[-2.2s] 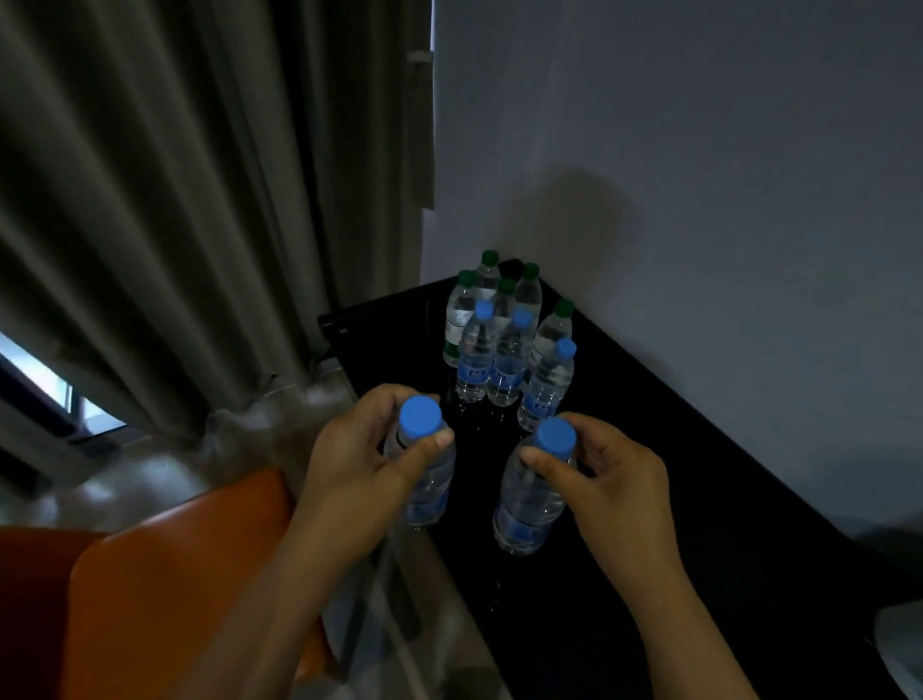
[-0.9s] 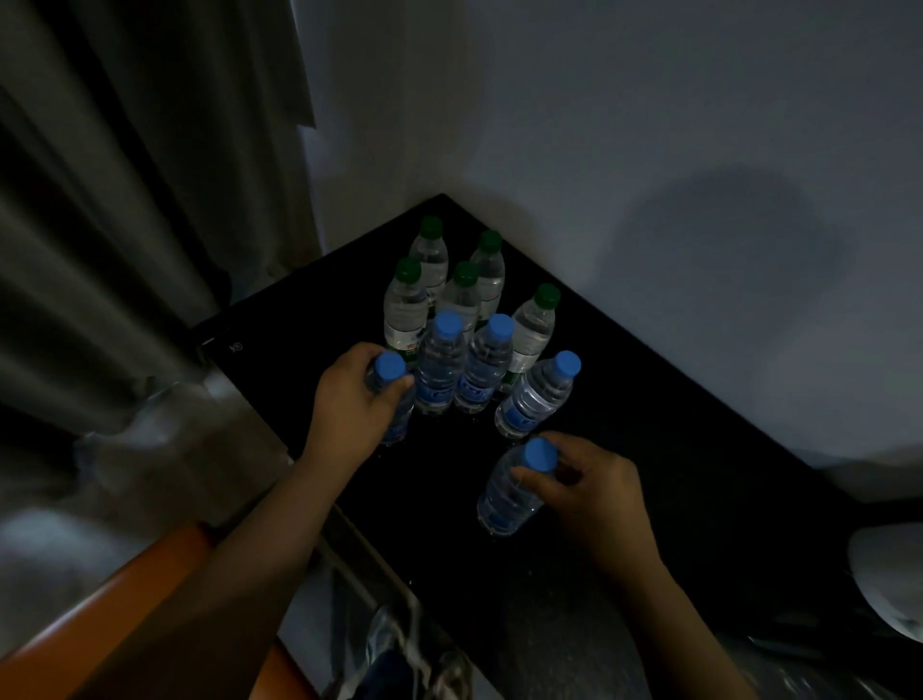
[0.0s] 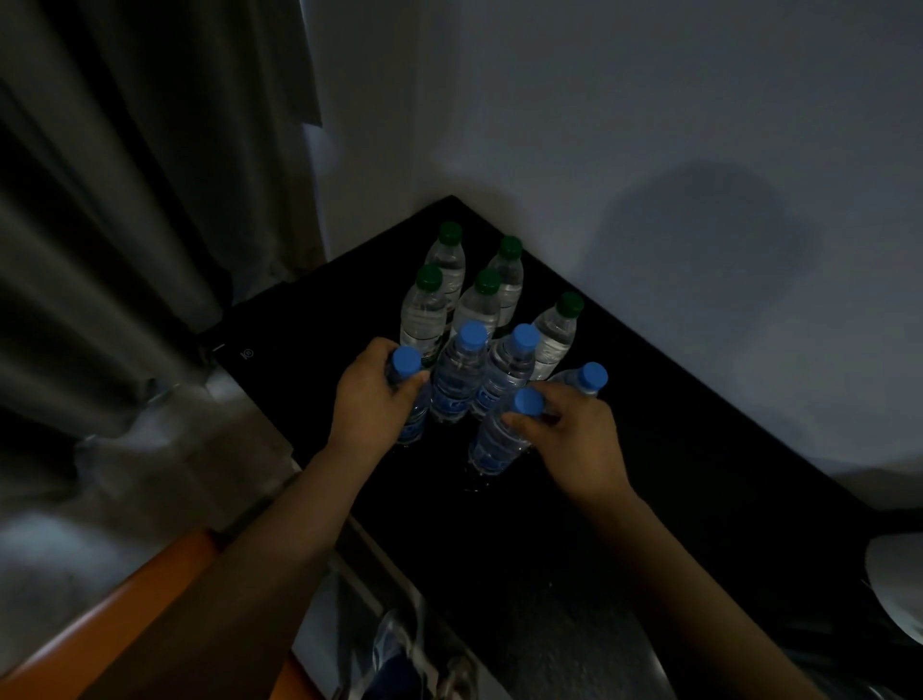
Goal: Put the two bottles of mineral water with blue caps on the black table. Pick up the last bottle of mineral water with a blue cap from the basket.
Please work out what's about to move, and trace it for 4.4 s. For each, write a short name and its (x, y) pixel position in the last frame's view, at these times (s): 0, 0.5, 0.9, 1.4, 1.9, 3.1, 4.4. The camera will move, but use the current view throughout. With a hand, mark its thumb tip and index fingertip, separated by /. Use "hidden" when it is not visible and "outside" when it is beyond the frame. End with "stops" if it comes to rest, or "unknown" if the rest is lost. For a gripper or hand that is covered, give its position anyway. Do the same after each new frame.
blue-capped water bottle: (410, 397) (410, 395) (411, 398) (424, 424) (424, 424) hidden hidden
left hand: (424, 371)/(403, 360) (425, 371)/(405, 360) (423, 371)/(404, 362) (464, 379)/(457, 344) (560, 512)/(561, 485) unknown
right hand: (508, 414)/(516, 396) (502, 413)/(512, 397) (514, 434)/(522, 408) (545, 492)/(550, 471) (611, 561)/(618, 552) unknown

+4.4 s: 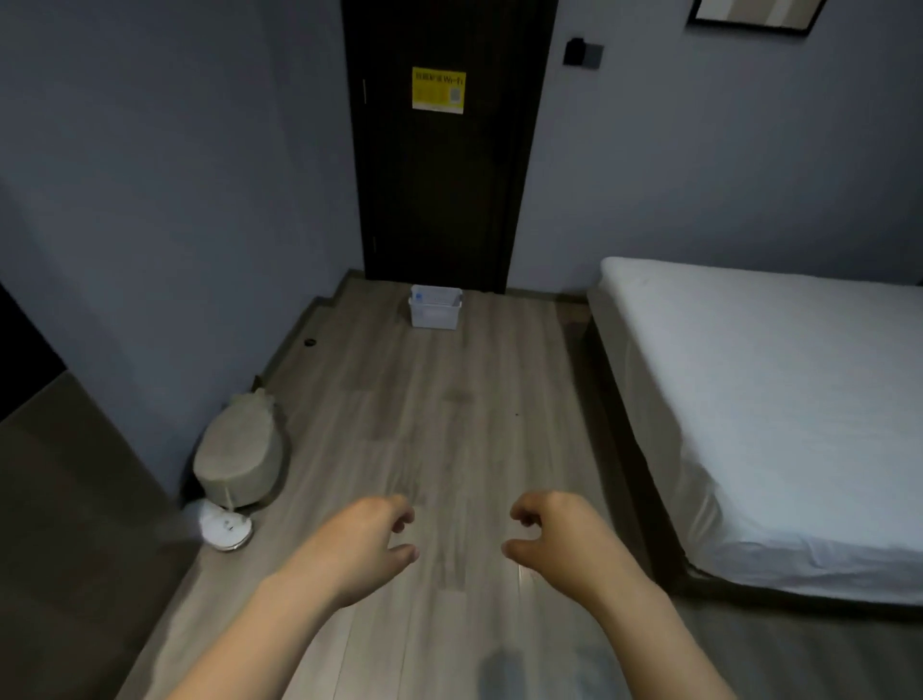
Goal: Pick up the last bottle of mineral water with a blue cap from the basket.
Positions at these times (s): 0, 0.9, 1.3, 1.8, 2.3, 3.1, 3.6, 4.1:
left hand: (422, 540)/(417, 513) (436, 275)/(433, 272) (453, 230)/(448, 228) (438, 207)/(435, 206) (416, 180)/(414, 181) (405, 199)/(400, 201) (397, 259)/(391, 261) (396, 291)/(392, 293)
right hand: (506, 541)/(509, 505) (476, 278)/(480, 273) (488, 231)/(489, 229) (469, 205)/(469, 204) (443, 189)/(444, 189) (430, 207)/(430, 209) (421, 262)/(422, 261) (417, 293)/(417, 290)

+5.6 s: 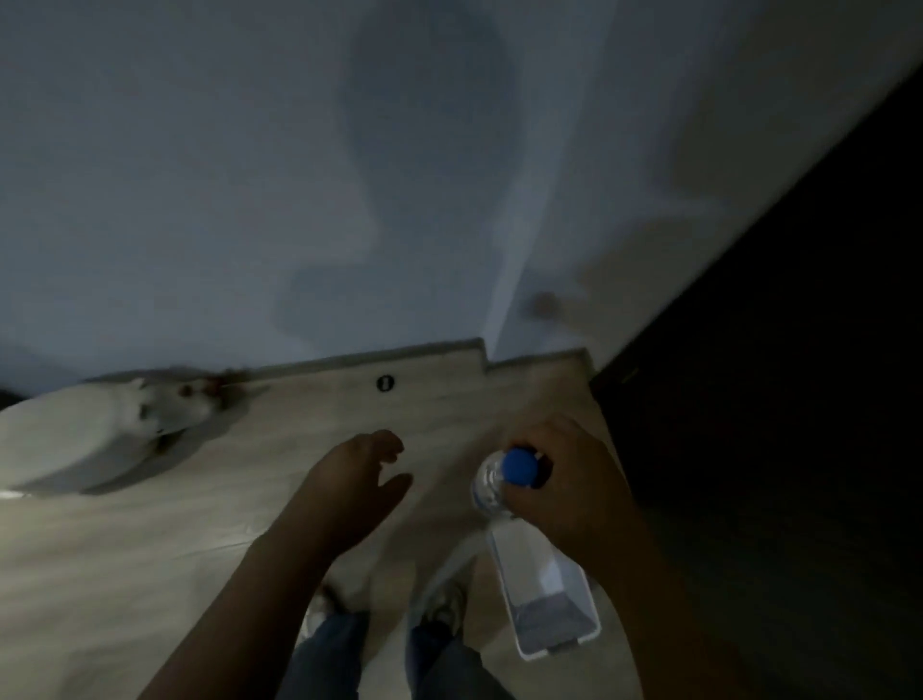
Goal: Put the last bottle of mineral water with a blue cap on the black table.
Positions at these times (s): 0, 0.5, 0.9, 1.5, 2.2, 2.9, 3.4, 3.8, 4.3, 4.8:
blue-capped water bottle: (500, 482) outside outside hidden hidden hidden hidden hidden hidden hidden
left hand: (414, 472)/(406, 442) outside outside unknown
right hand: (502, 489)/(507, 458) outside unknown

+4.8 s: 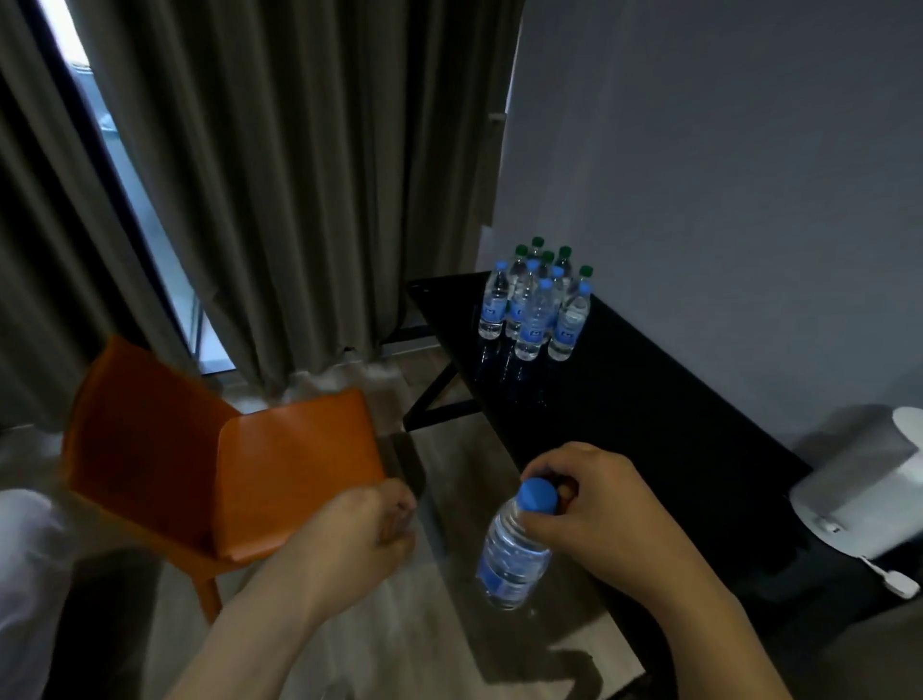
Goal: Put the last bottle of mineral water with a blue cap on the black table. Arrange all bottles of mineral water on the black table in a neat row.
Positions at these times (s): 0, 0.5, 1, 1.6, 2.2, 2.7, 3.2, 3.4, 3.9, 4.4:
blue-capped water bottle: (516, 547) (474, 385) (513, 335) (546, 325) (550, 336) stops
left hand: (414, 528)/(420, 511) (423, 362)/(432, 349) (473, 303)/(479, 298) (513, 291)/(516, 287) (536, 271)/(539, 272) (534, 264)/(540, 266) (538, 249)/(543, 250) (544, 238)/(547, 238) (561, 237)/(565, 235) (562, 256)/(571, 255)
right hand: (519, 516)/(518, 487) (480, 366)/(480, 343) (517, 315)/(519, 301) (549, 309)/(552, 299) (553, 320)/(559, 309) (554, 326)/(564, 319) (571, 271)/(579, 267) (577, 259)/(585, 255) (586, 262)/(594, 260) (581, 270)/(589, 270)

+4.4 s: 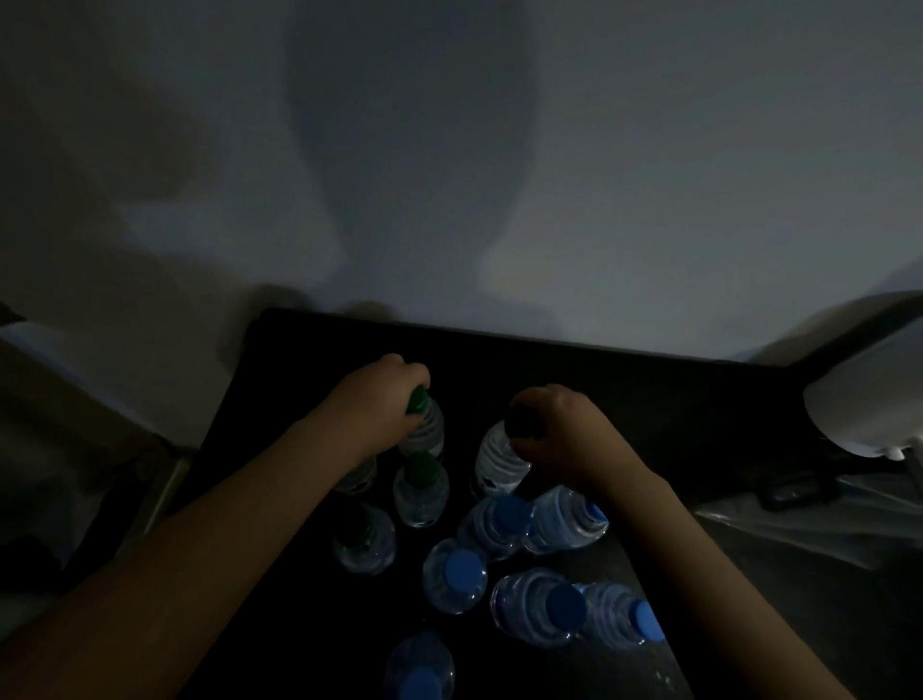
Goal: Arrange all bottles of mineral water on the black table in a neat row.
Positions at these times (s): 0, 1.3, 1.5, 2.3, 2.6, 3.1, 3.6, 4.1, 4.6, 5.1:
green-capped water bottle: (423, 423) (285, 322) (276, 303) (276, 278) (273, 278) (266, 274) (267, 274) (273, 278) (274, 280) (234, 263)
green-capped water bottle: (503, 455) (412, 354) (392, 349) (360, 315) (348, 291) (335, 285) (342, 291) stops
left hand: (423, 414)/(425, 386) (288, 306)/(282, 288) (279, 285)/(275, 270) (272, 257)/(270, 246) (271, 258)/(271, 244) (267, 253)/(256, 243) (267, 255)/(258, 244) (276, 259)/(277, 242) (276, 260)/(275, 240) (300, 321)/(299, 302)
right hand: (514, 432)/(509, 404) (413, 318)/(426, 313) (391, 314)/(405, 308) (352, 278)/(364, 270) (343, 263)/(346, 247) (325, 256)/(327, 240) (327, 258)/(332, 245) (331, 258)/(336, 247) (335, 261)/(340, 227) (390, 345)/(395, 324)

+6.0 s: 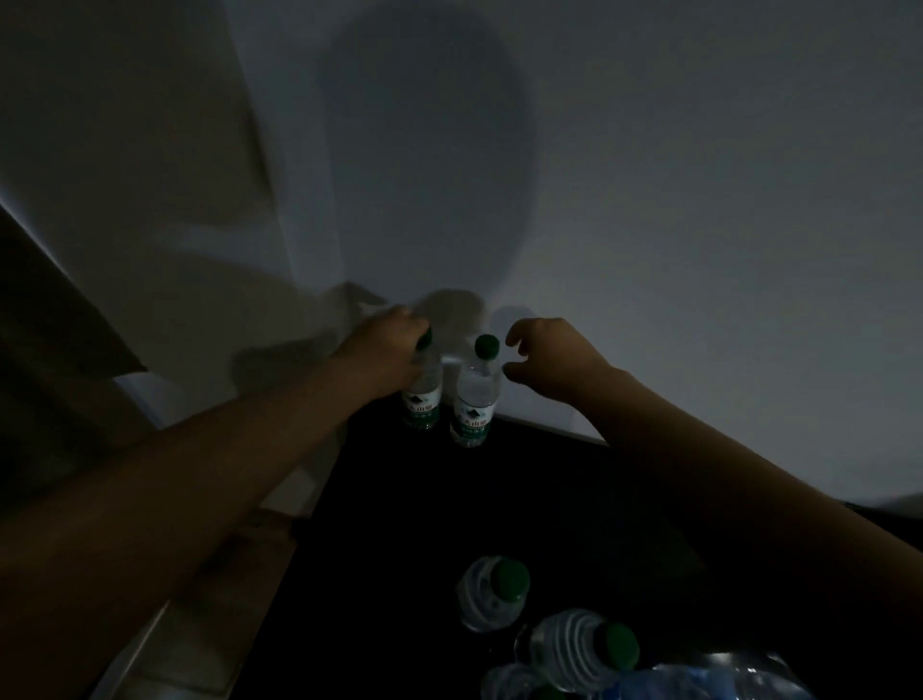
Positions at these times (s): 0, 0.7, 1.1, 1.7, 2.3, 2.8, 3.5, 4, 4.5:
green-capped water bottle: (581, 649) (581, 649) (581, 649) (581, 649) (581, 649) (581, 649) (581, 649) (572, 644) (589, 599)
left hand: (415, 361)/(414, 341) (418, 343)/(412, 341) (418, 344)/(419, 340) (419, 342)/(416, 340) (417, 347)/(419, 339) (428, 368)/(423, 349) (525, 608)/(527, 538) (526, 608)/(519, 571) (522, 583)/(518, 549)
right hand: (503, 363)/(509, 336) (479, 354)/(483, 344) (477, 355)/(481, 348) (470, 351)/(474, 344) (469, 350)/(474, 341) (504, 386)/(511, 356) (639, 647)/(631, 602) (602, 663)/(593, 615) (634, 600)/(631, 573)

